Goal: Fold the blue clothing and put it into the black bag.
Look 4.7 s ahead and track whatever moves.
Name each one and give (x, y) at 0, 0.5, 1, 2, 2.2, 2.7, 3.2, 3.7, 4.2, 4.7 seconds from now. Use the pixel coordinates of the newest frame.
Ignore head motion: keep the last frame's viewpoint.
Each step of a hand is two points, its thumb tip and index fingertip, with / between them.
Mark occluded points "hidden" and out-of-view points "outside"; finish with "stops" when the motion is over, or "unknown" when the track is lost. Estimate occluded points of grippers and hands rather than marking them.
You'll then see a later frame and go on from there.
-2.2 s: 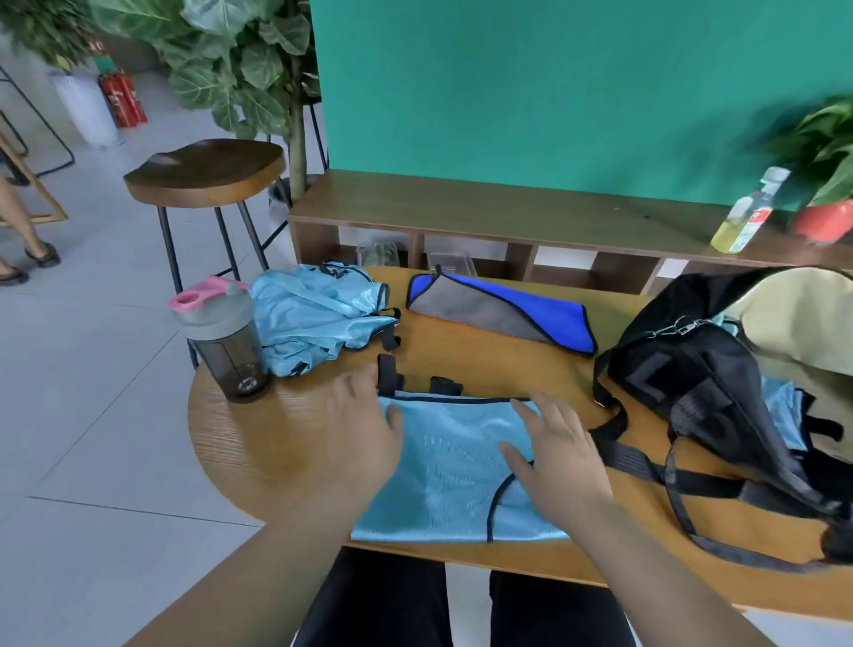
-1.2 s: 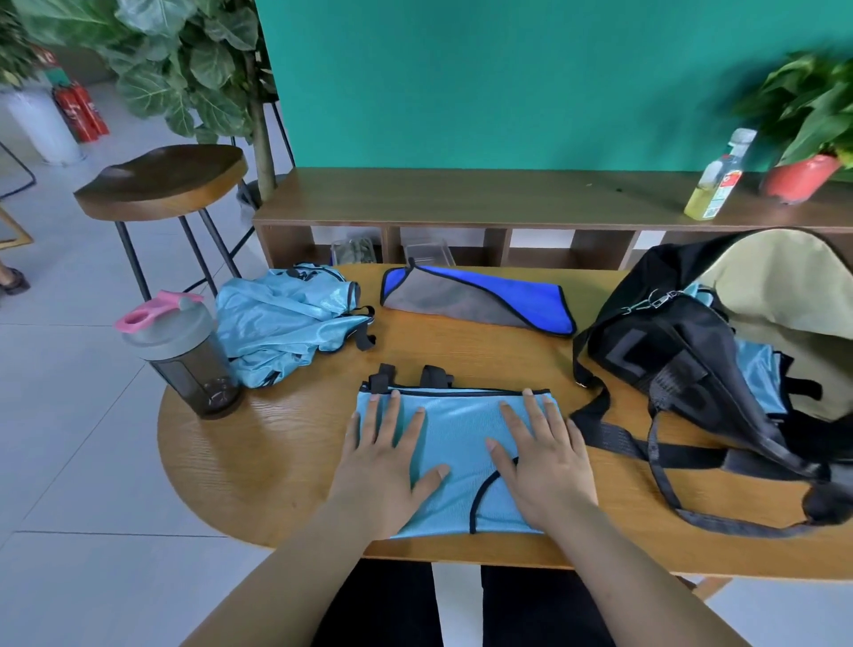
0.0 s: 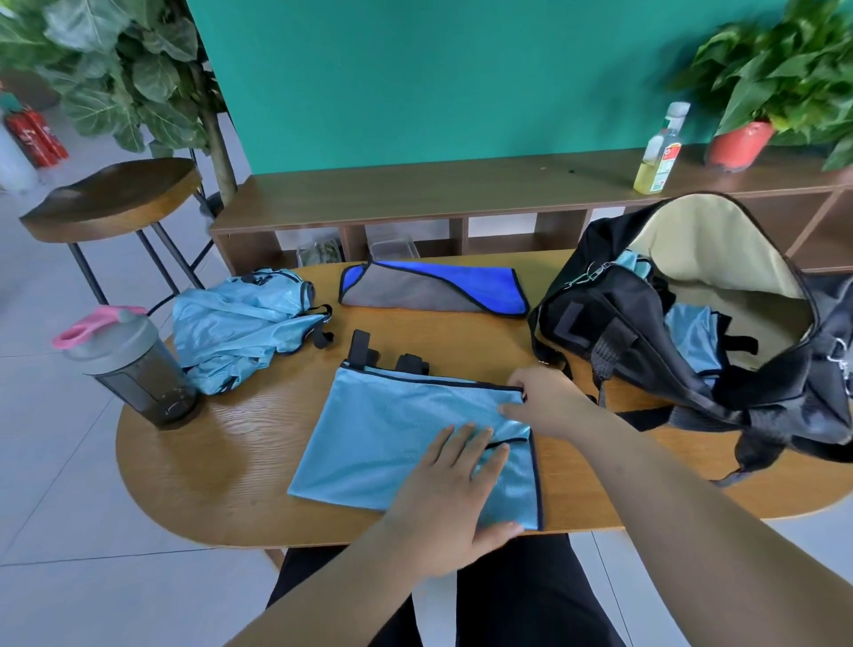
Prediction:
light blue garment with black trim: (420, 440) (429, 451) (372, 439) (372, 448) (374, 450) (371, 437) (369, 416) (398, 418) (408, 424) (415, 418)
left hand: (517, 522)/(499, 442) (518, 526)/(515, 461) (385, 432)/(394, 423) (382, 474)/(356, 440) (383, 473)/(357, 439) (347, 439)/(342, 402) (413, 449)/(391, 398) (381, 416)/(373, 379) (399, 423)/(384, 384) (416, 430)/(413, 390)
right hand: (500, 409)/(510, 394) (510, 405)/(510, 398) (433, 349)/(436, 350) (369, 407)/(345, 394) (365, 412)/(348, 387) (397, 382)/(379, 356) (413, 376)/(420, 358) (424, 392)/(420, 360) (413, 407)/(417, 372) (432, 440)/(432, 409)

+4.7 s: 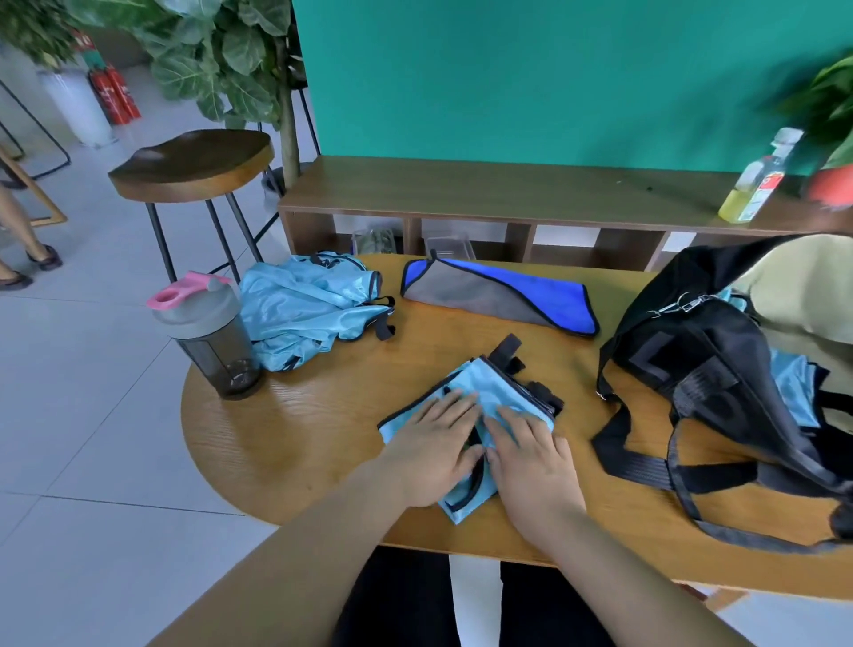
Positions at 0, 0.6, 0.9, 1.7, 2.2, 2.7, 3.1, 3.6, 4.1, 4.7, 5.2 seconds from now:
light blue garment with black trim: (477, 427) (482, 431) (484, 429) (490, 430) (484, 424) (487, 422) (480, 416) (477, 413) (483, 426) (493, 445) (493, 457)
left hand: (479, 441)/(478, 398) (482, 486)/(471, 427) (491, 511)/(477, 437) (448, 430)/(438, 443) (443, 411)/(427, 381) (473, 429)/(467, 394) (486, 435)/(470, 385) (483, 427)/(464, 379) (482, 441)/(473, 391) (461, 441)/(429, 400) (471, 429)/(455, 440)
right hand: (492, 453)/(493, 421) (507, 478)/(503, 439) (513, 492)/(515, 477) (536, 437)/(540, 414) (529, 399)/(539, 393) (527, 394)/(539, 401) (488, 418)/(484, 385) (484, 416)/(482, 377) (487, 429)/(491, 389) (511, 417)/(514, 397) (516, 429)/(529, 415)

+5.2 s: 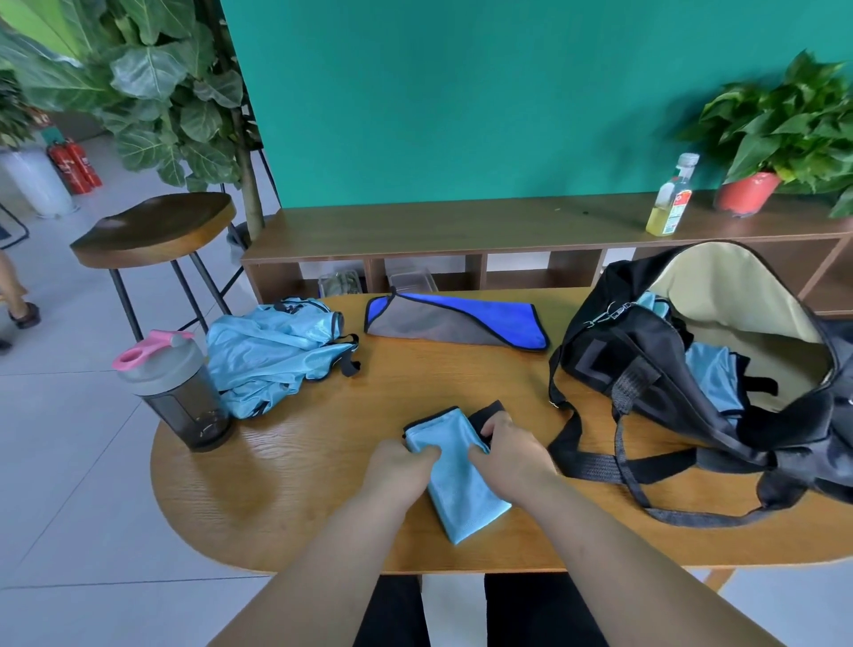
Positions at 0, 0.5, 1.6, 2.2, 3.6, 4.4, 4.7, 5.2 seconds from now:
light blue garment with black trim: (457, 474) (470, 474) (728, 363) (698, 374) (711, 345) (718, 374) stops
left hand: (434, 449)/(419, 462) (462, 448)/(442, 439) (695, 366)/(669, 339) (692, 400)/(703, 373) (667, 401)/(672, 372) (496, 373)/(487, 335) (394, 383)/(384, 347) (313, 391)/(284, 348)
right hand: (476, 445)/(488, 430) (483, 442)/(497, 438) (753, 330)/(760, 354) (716, 346)/(754, 357) (692, 364)/(706, 328) (538, 341)/(528, 284) (442, 361)/(428, 315) (355, 395)/(351, 355)

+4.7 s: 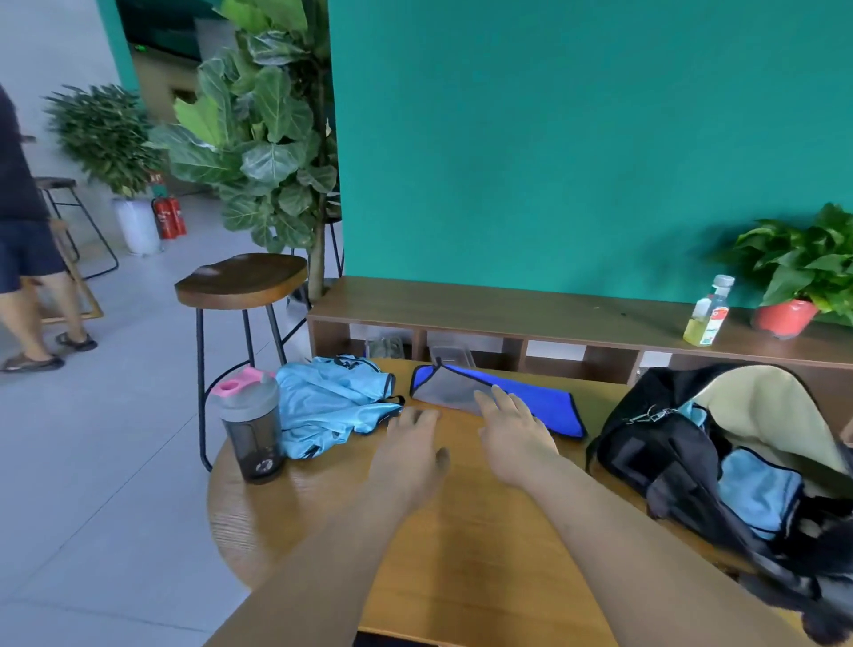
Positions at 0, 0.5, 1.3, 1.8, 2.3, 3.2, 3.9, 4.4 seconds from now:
light blue garment with black trim: (331, 406) (331, 406) (368, 443) (432, 471) (458, 488) (474, 497) (485, 529) (481, 544)
left hand: (445, 446)/(439, 412) (364, 442)/(345, 399) (388, 468)/(388, 461) (341, 483)/(351, 433) (358, 500)/(353, 452) (421, 523)/(406, 508) (473, 520)/(467, 482) (423, 491)/(432, 481)
right hand: (490, 432)/(480, 388) (403, 453)/(403, 415) (414, 472)/(405, 458) (524, 486)/(522, 469) (463, 520)/(467, 485) (498, 528)/(504, 499) (511, 522)/(514, 499) (538, 519)/(527, 499)

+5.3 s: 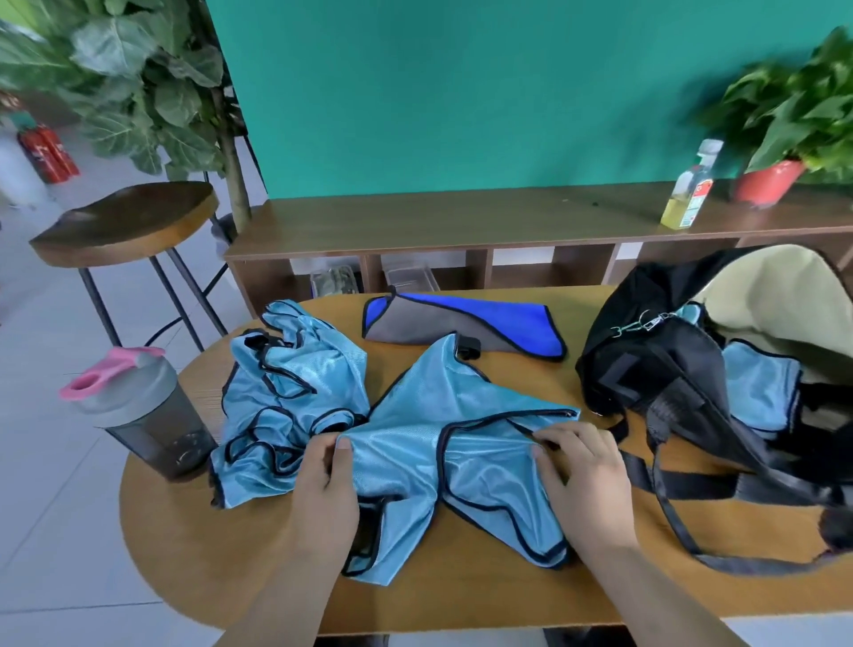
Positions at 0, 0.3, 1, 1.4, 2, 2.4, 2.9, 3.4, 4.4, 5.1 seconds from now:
light blue garment with black trim: (446, 454) (436, 456) (488, 433) (512, 465) (484, 399) (477, 383) (465, 464) (472, 467) (487, 442) (499, 454)
left hand: (342, 439)/(353, 451) (329, 438)/(342, 446) (447, 370)/(438, 357) (457, 431)/(449, 409) (360, 416)/(362, 395) (306, 329)/(318, 338) (346, 476)/(344, 482) (345, 477)/(332, 480) (362, 457)/(368, 423) (401, 475)/(391, 443)
right hand: (538, 450)/(541, 439) (489, 521)/(495, 471) (484, 463)/(501, 403) (555, 418)/(541, 402) (716, 227)/(694, 223) (653, 171)/(649, 150) (488, 507)/(490, 473) (522, 492)/(533, 463) (564, 446)/(550, 422) (558, 467)/(557, 459)

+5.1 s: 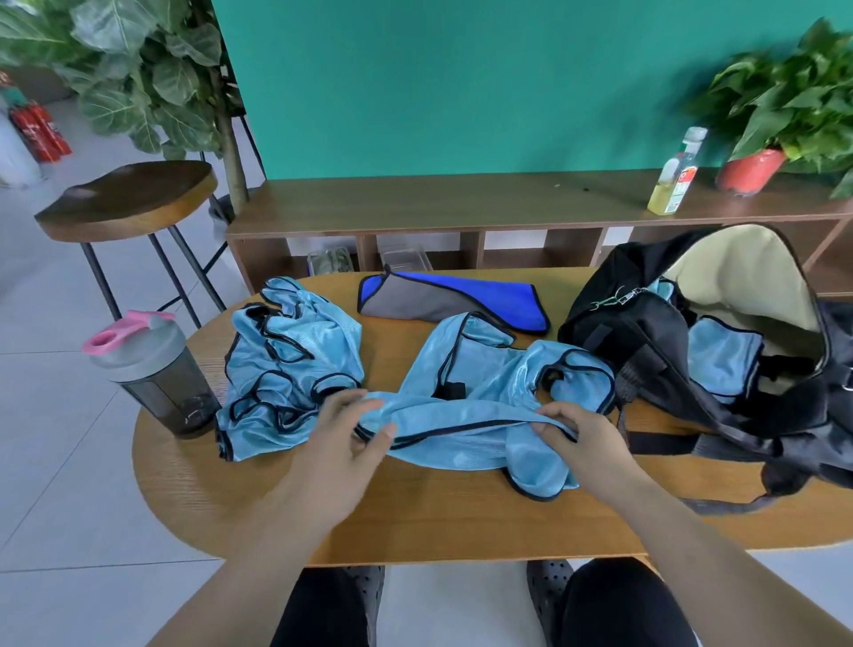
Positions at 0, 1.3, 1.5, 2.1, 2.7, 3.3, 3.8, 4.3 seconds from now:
light blue garment with black trim: (480, 411) (475, 423) (475, 424) (473, 420) (469, 426) (466, 422) (465, 420) (470, 323)
left hand: (391, 428)/(383, 401) (359, 411)/(366, 420) (354, 412)/(355, 406) (340, 408)/(343, 404) (337, 410)/(336, 398) (336, 409)/(337, 401) (342, 412)/(343, 401) (298, 243)/(302, 236)
right hand: (534, 424)/(532, 416) (549, 410)/(552, 393) (558, 408)/(556, 395) (572, 444)/(572, 432) (557, 428)/(539, 424) (550, 420)/(557, 411) (550, 419)/(564, 402) (595, 264)/(600, 240)

